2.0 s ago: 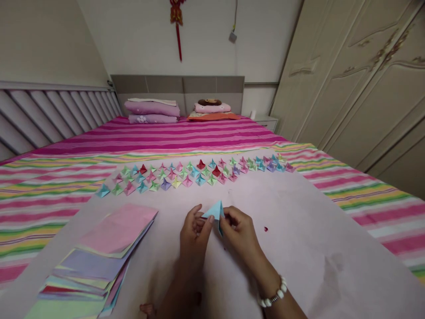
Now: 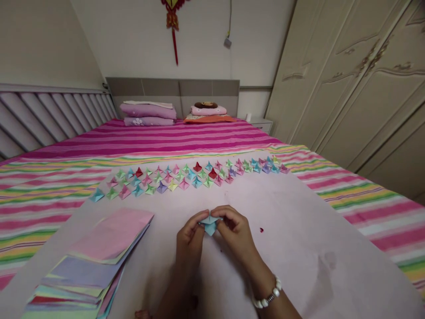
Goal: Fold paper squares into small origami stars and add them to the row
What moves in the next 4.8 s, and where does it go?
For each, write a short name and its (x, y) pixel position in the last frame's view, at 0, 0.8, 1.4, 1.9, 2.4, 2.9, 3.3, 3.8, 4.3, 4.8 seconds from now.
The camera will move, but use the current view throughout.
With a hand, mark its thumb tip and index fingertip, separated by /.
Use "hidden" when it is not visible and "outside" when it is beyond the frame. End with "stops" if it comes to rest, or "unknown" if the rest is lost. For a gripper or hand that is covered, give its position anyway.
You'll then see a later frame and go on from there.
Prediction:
light blue origami paper: (211, 224) (217, 234) (207, 227) (205, 224) (203, 226) (208, 210) (206, 213) (211, 216) (212, 217) (211, 220)
left hand: (204, 223)/(208, 213) (213, 222)/(206, 208) (210, 219)/(208, 231) (208, 218)/(205, 225) (199, 215)/(196, 235) (210, 219)/(197, 205) (210, 221)/(207, 219) (212, 225)/(213, 222) (211, 223)/(201, 211) (211, 224)/(209, 220)
right hand: (217, 220)/(210, 217) (213, 218)/(216, 222) (214, 221)/(218, 226) (212, 221)/(218, 227) (208, 230)/(214, 234) (213, 220)/(217, 225) (212, 222)/(215, 222) (215, 224)/(213, 202) (216, 221)/(216, 207) (214, 223)/(212, 213)

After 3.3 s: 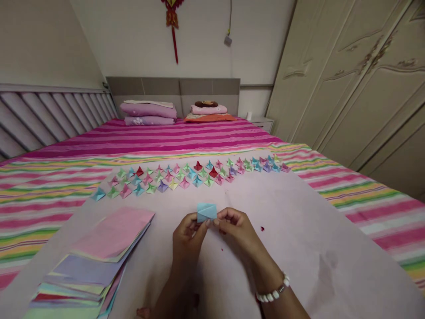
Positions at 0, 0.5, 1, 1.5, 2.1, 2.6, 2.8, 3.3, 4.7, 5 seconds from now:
light blue origami paper: (207, 213) (212, 216) (213, 216) (212, 220) (213, 219) (210, 216) (211, 218) (210, 217) (214, 222) (212, 221)
left hand: (211, 221)/(208, 218) (213, 225)/(214, 222) (212, 222)/(202, 210) (212, 224)/(210, 220) (208, 223)/(212, 219) (212, 221)/(199, 202) (213, 221)/(213, 222) (206, 215)/(210, 222) stops
right hand: (213, 222)/(216, 222) (216, 223)/(214, 202) (217, 221)/(217, 206) (215, 222)/(213, 213) (219, 223)/(218, 221) (212, 225)/(214, 214) (213, 223)/(218, 225) (216, 216)/(218, 224) (215, 222)/(218, 224) (213, 224)/(214, 219)

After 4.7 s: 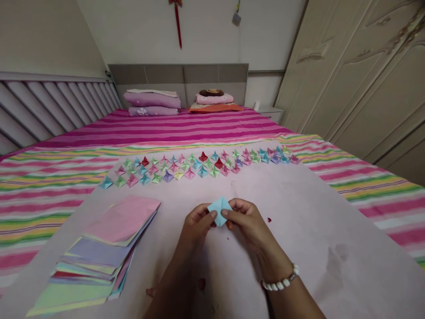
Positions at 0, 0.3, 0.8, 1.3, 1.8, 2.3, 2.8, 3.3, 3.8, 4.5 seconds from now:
left hand: (215, 210)/(217, 209) (215, 210)/(215, 210) (215, 215)/(220, 212) (219, 213)/(212, 204) (216, 210)/(217, 213) (210, 205)/(211, 202) (214, 208)/(217, 202) (218, 209)/(218, 206) (220, 214)/(218, 202) (219, 218)/(228, 209)
right hand: (221, 211)/(223, 213) (219, 213)/(220, 208) (226, 214)/(226, 209) (221, 213)/(219, 206) (219, 212)/(222, 214) (223, 203)/(220, 208) (224, 207)/(219, 209) (220, 210)/(218, 207) (221, 210)/(215, 207) (225, 209)/(221, 205)

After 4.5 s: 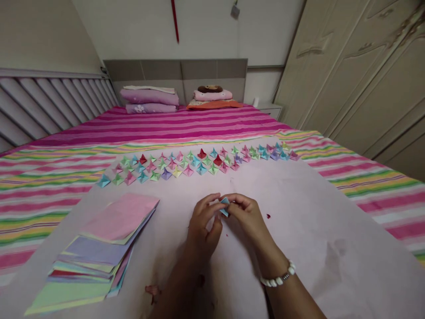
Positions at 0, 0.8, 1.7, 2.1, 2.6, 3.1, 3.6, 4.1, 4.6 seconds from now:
light blue origami paper: (224, 206) (214, 208) (209, 212) (213, 207) (217, 208) (217, 212) (217, 211) (217, 207) (217, 204)
left hand: (218, 215)/(227, 205) (214, 206)/(206, 193) (207, 201)/(209, 211) (209, 203)/(211, 201) (217, 210)/(212, 206) (219, 213)/(215, 212) (218, 212)/(216, 209) (217, 210)/(216, 212) (218, 210)/(212, 199)
right hand: (224, 206)/(221, 201) (212, 217)/(216, 212) (206, 215)/(215, 228) (211, 213)/(215, 213) (217, 211)/(219, 203) (218, 214)/(219, 206) (217, 213)/(220, 209) (221, 213)/(221, 211) (218, 209)/(221, 209)

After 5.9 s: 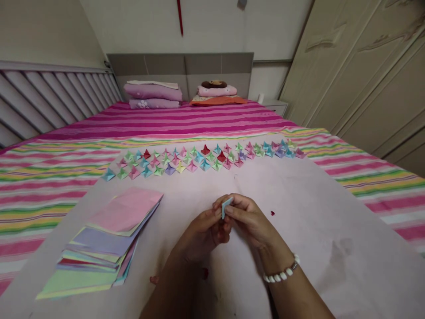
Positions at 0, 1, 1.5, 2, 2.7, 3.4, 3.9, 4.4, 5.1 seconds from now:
left hand: (225, 208)/(229, 222) (221, 205)/(220, 201) (219, 202)/(218, 206) (224, 207)/(219, 203) (222, 205)/(224, 205) (220, 202)/(221, 204) (216, 200)/(220, 211) (220, 206)/(221, 200) (221, 205)/(223, 204)
right hand: (225, 207)/(220, 208) (223, 205)/(225, 203) (224, 208)/(225, 206) (223, 205)/(223, 201) (225, 203)/(226, 201) (223, 204)/(222, 199) (225, 199)/(226, 205) (227, 195)/(229, 198) (225, 202)/(223, 199)

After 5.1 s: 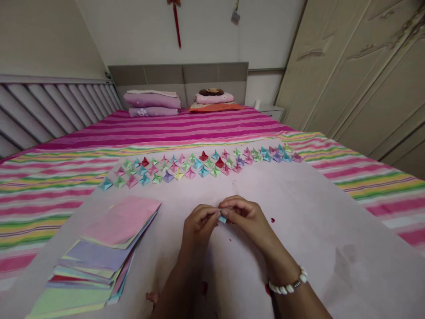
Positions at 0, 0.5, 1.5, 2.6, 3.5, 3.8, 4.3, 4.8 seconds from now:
left hand: (220, 213)/(222, 212) (220, 213)/(224, 212) (216, 214)/(221, 215) (217, 216)/(219, 217) (213, 218)/(217, 213) (218, 218)/(219, 216) (215, 218)/(220, 216) (214, 220)/(220, 212)
right hand: (223, 210)/(222, 207) (223, 210)/(224, 211) (222, 213)/(223, 214) (228, 215)/(225, 216) (233, 217)/(225, 218) (231, 217)/(225, 220) (232, 220)/(223, 220) (231, 221)/(222, 220)

